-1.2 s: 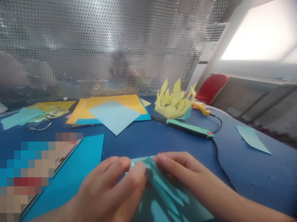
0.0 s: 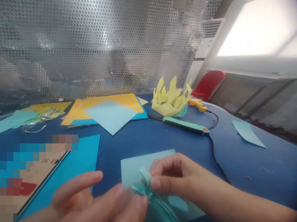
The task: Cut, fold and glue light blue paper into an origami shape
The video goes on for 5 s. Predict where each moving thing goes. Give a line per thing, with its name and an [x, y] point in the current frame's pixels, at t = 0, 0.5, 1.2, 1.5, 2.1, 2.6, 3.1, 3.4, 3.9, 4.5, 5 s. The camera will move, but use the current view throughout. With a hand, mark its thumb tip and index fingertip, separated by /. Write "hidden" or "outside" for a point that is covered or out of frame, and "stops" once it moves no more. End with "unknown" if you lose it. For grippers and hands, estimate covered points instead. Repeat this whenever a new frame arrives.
folded light blue origami piece: [153, 197] [154, 199] [152, 181] [150, 183] [144, 182] [144, 188] [148, 192] [151, 191] [150, 197] [152, 200] [142, 165]
right hand: [145, 197]/[153, 190] [140, 192]/[160, 189] [140, 177]/[153, 179] [138, 181]/[158, 182] [145, 167]/[155, 188] [142, 185]/[135, 210] [143, 179]/[146, 210] [142, 179]/[160, 201] [139, 184]/[170, 201] [136, 198]/[164, 210] [146, 167]/[160, 184]

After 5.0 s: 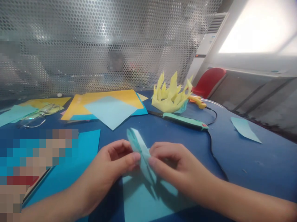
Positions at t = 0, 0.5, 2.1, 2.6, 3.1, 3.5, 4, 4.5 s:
folded light blue origami piece: [143, 157] [147, 171] [162, 179] [163, 183] [163, 170] [162, 167] [159, 168] [151, 166]
left hand: [146, 154]/[140, 155] [151, 156]/[144, 142] unknown
right hand: [147, 159]/[160, 175] [148, 155]/[149, 144] [159, 191]/[150, 170] [161, 173]/[156, 170] [163, 156]/[176, 156] [169, 154]/[166, 167] [161, 157]/[163, 168] [151, 169]/[158, 157]

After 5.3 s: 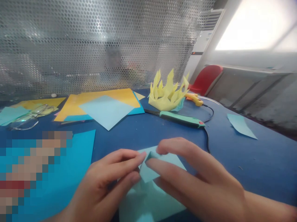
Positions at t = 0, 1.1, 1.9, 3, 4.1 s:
folded light blue origami piece: [148, 168] [146, 176] [135, 158] [134, 168] [138, 175]
left hand: [140, 170]/[157, 152] [143, 168]/[159, 177] [148, 148]/[146, 146] [144, 173]/[141, 179] [145, 193]/[138, 188]
right hand: [162, 164]/[152, 172] [162, 162]/[160, 174] [153, 172]/[142, 174] [144, 174]/[138, 179] [146, 175]/[156, 183]

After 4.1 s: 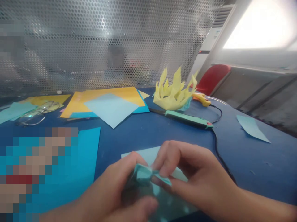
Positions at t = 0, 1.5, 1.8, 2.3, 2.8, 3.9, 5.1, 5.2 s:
folded light blue origami piece: [148, 176] [147, 175] [146, 177] [147, 179] [141, 160] [147, 167] [141, 161] [140, 160]
left hand: [157, 195]/[147, 189] [147, 166]/[137, 186] [145, 170]/[146, 187] [153, 190]/[147, 194] [151, 166]/[146, 175] [152, 176]/[145, 188] [151, 168]/[142, 176] [151, 166]/[141, 176]
right hand: [156, 177]/[169, 185] [158, 171]/[161, 189] [163, 177]/[167, 194] [160, 176]/[161, 184] [152, 160]/[154, 165] [156, 165]/[163, 174] [152, 169]/[148, 174] [152, 166]/[151, 170]

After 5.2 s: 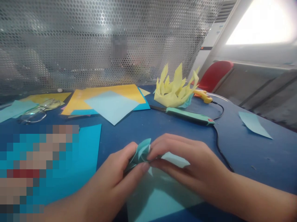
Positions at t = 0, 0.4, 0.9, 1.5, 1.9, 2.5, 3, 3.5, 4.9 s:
folded light blue origami piece: [142, 155] [146, 159] [146, 162] [145, 161] [148, 172] [146, 165] [151, 155] [156, 169] [157, 172]
left hand: [152, 160]/[143, 170] [151, 161]/[154, 170] [145, 159]/[143, 173] [144, 164]/[144, 168] [150, 171]/[149, 172] [150, 186]/[143, 161] [146, 162]/[144, 161] [136, 153]/[151, 158] [140, 168]/[151, 169]
right hand: [153, 160]/[152, 164] [153, 162]/[152, 166] [160, 158]/[146, 166] [147, 162]/[145, 165] [153, 164]/[154, 178] [151, 157]/[151, 165] [151, 142]/[153, 148] [145, 150]/[152, 153] [149, 163]/[143, 146]

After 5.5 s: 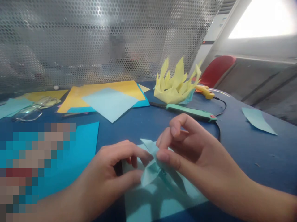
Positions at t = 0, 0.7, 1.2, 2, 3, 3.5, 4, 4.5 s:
folded light blue origami piece: [157, 165] [154, 167] [151, 169] [147, 164] [146, 177] [150, 161] [149, 158] [149, 161]
left hand: [143, 169]/[150, 172] [146, 166]/[146, 170] [147, 159]/[143, 166] [147, 154]/[135, 160] [161, 163]/[140, 176] [151, 155]/[138, 165] [165, 179]/[142, 171] [157, 165]/[146, 162]
right hand: [152, 156]/[176, 140] [147, 166]/[171, 142] [151, 160]/[160, 163] [145, 154]/[156, 166] [140, 180]/[141, 186] [143, 172]/[154, 169] [148, 161]/[159, 165] [206, 81]/[203, 83]

